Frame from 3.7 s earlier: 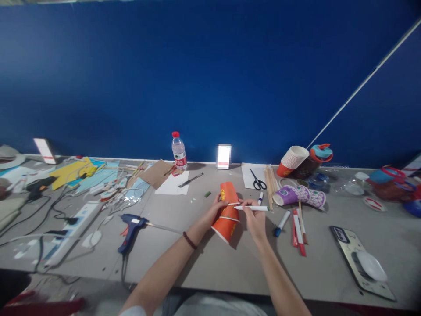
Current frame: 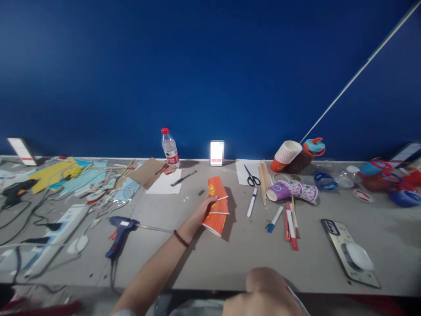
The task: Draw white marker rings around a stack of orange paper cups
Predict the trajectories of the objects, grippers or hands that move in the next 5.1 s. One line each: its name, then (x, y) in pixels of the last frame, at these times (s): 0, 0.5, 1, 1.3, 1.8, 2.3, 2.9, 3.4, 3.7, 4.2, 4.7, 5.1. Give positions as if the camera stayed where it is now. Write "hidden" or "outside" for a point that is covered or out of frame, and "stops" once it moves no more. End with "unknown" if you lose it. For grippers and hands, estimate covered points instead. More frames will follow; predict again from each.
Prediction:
white marker with green end: hidden hidden (272, 215) (240, 196) (238, 200) stops

